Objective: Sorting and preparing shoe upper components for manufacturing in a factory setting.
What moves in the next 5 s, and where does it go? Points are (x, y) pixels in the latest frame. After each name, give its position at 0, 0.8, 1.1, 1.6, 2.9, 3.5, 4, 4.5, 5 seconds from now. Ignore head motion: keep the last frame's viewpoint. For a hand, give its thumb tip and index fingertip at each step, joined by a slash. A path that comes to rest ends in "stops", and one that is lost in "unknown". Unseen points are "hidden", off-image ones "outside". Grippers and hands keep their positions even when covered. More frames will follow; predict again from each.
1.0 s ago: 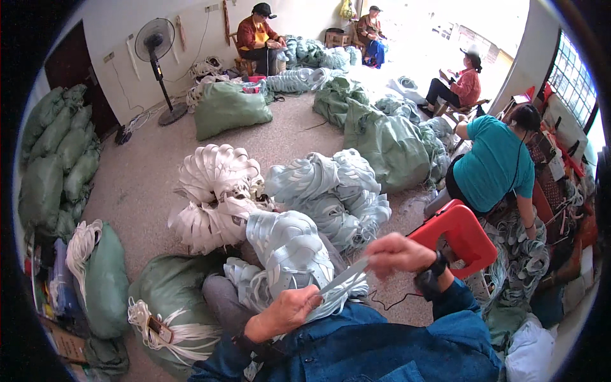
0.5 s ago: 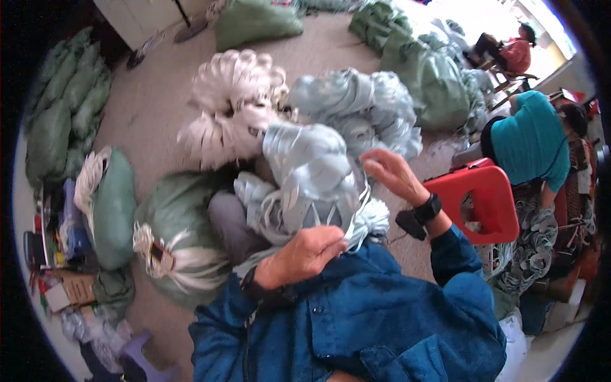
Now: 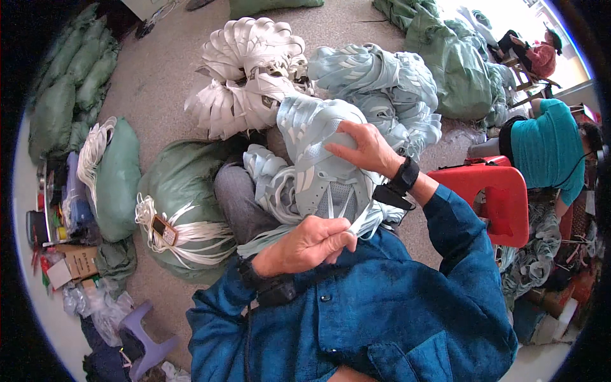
stack of light blue shoe uppers: (327, 158) (331, 159) (343, 160) (352, 165) (327, 163) (327, 164) (329, 163) (330, 160) (326, 151)
light blue flat shoelace: (353, 224) (350, 250) (358, 248) (355, 249) (340, 218) (320, 192) (340, 191) (332, 196) (325, 167)
left hand: (351, 237)/(347, 250) (349, 273)/(341, 278) (355, 275)/(347, 271) (358, 279)/(350, 272) (358, 278)/(366, 271) (241, 184)/(257, 179) (303, 214)/(290, 184) (305, 217)/(290, 179) (303, 178)/(293, 154)
right hand: (331, 149)/(339, 136) (362, 132)/(361, 128) (397, 174)/(396, 172) (383, 215)/(374, 210) (339, 215)/(334, 222) (405, 203)/(396, 210) (402, 189)/(394, 198) (367, 191)/(374, 185) (354, 141)/(358, 150)

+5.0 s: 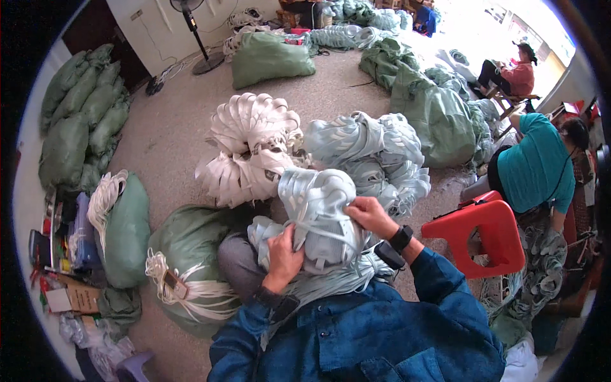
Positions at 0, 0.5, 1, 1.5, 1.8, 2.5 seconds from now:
light blue flat shoelace: (323, 232) (317, 207) (330, 224) (362, 217) (354, 223) (334, 222)
left hand: (304, 243)/(294, 222) (294, 216)/(287, 199) (292, 242)/(285, 215) (316, 219)/(310, 216) (292, 212)/(283, 220) (215, 196)/(218, 201)
right hand: (346, 208)/(350, 215) (350, 193)/(352, 203) (370, 236)/(365, 242) (440, 212)/(429, 221) (466, 229)/(463, 245) (483, 237)/(478, 236)

